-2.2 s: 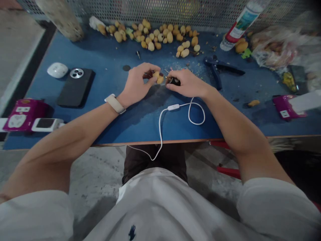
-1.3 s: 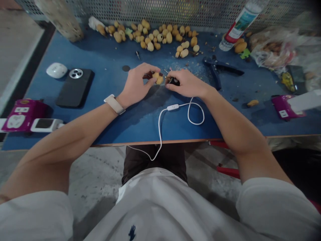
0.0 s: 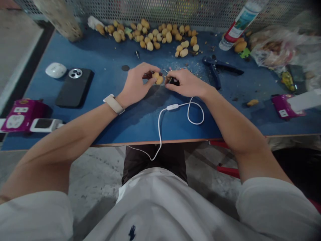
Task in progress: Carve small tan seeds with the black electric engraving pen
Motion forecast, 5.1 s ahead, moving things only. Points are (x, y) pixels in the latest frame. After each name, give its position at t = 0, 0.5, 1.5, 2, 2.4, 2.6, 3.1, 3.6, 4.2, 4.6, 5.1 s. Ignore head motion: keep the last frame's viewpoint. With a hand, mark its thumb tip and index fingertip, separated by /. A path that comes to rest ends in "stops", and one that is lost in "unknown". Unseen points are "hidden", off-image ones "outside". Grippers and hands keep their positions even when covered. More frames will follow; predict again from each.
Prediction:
left hand: (160, 75)/(160, 74) (160, 75)/(159, 72) (160, 76)/(160, 74) (160, 76)/(159, 76) (161, 77)/(156, 75) (161, 76)/(155, 75) (162, 75)/(152, 78) (162, 78)/(150, 79) (159, 79)/(152, 79) (161, 73)/(155, 76) (158, 70)/(151, 73)

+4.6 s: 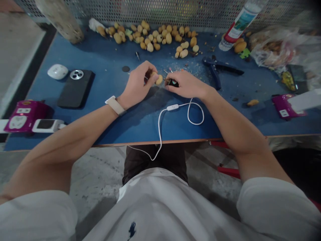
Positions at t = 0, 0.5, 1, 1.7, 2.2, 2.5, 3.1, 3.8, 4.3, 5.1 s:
small tan seed: (159, 80) (156, 75) (156, 76) hidden hidden hidden (150, 78) (153, 81) (153, 82) (163, 109)
black electric engraving pen: (173, 83) (172, 84) (173, 83) (182, 68) (175, 76) (172, 80) (170, 80) (170, 82) (170, 83) (173, 82)
left hand: (161, 73)/(155, 76) (158, 70)/(151, 74) (160, 75)/(152, 77) (151, 78)/(152, 84) (155, 83)/(157, 83) (154, 85)/(153, 76) (155, 83)/(153, 80) (155, 86)/(154, 83) (154, 87)/(152, 86) (163, 109)/(171, 109)
right hand: (160, 89)/(163, 88) (160, 91)/(163, 89) (161, 89)/(163, 88) (163, 71)/(164, 74) (167, 80)/(168, 76) (164, 84)/(164, 80) (158, 82)/(159, 82) (158, 84)/(161, 85) (159, 87)/(161, 86) (165, 85)/(165, 82)

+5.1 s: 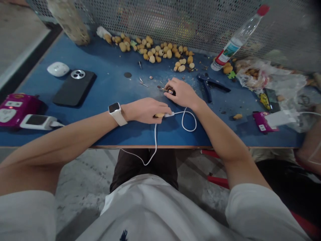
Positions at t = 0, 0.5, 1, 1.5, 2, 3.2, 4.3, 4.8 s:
small tan seed: (160, 115) (159, 115) (156, 112) (155, 111) (156, 111) (154, 110) (155, 111) (156, 95)
black electric engraving pen: (171, 92) (170, 91) (168, 91) (166, 90) (180, 99) stops
left hand: (160, 116)/(168, 116) (159, 115)/(167, 118) (160, 114)/(170, 116) (159, 114)/(170, 117) (159, 114)/(170, 115) (156, 113)/(170, 114) (156, 113)/(169, 114) (162, 96)/(157, 97)
right hand: (163, 94)/(164, 91) (163, 94)/(163, 90) (164, 90)/(156, 89) (165, 90)/(161, 92) (200, 34)/(161, 77) unknown

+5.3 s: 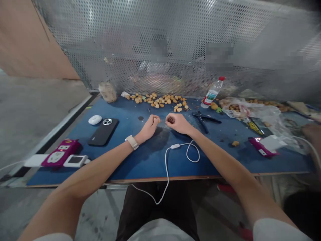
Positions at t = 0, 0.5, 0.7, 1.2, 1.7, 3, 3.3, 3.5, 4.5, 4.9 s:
left hand: (159, 117)/(159, 120) (168, 127)/(163, 125) (166, 127)/(162, 125) (166, 130)/(165, 125) (167, 129)/(166, 121) (165, 132)/(166, 122) (164, 131)/(166, 123) (164, 133)/(167, 124) (164, 135)/(167, 126) unknown
right hand: (164, 123)/(166, 123) (163, 124)/(163, 124) (161, 124)/(161, 124) (161, 127)/(159, 127) (163, 126)/(162, 126) (164, 127)/(158, 128) (164, 128)/(159, 128) (163, 128)/(159, 129) stops

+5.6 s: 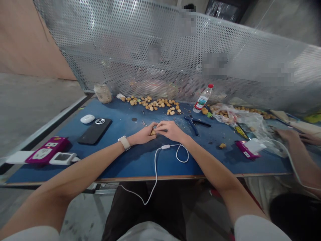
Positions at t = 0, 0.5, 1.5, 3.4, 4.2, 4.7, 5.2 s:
small tan seed: (153, 133) (153, 133) (174, 115) hidden hidden hidden hidden
small tan seed: hidden hidden hidden (175, 109) (176, 101) stops
right hand: (155, 131)/(152, 133) (155, 131)/(152, 133) (175, 118)/(173, 114) (176, 108)/(174, 108) (172, 103)/(174, 99) (170, 103)/(173, 100) (174, 97)/(174, 102)

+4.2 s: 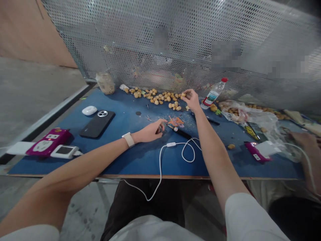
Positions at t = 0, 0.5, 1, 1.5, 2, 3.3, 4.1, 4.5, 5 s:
small tan seed: hidden hidden hidden hidden hidden (183, 92) (182, 96) (184, 97) (182, 84)
right hand: (179, 97)/(181, 92) (176, 97)/(180, 94) (182, 90)/(181, 96) (182, 100)/(181, 100) unknown

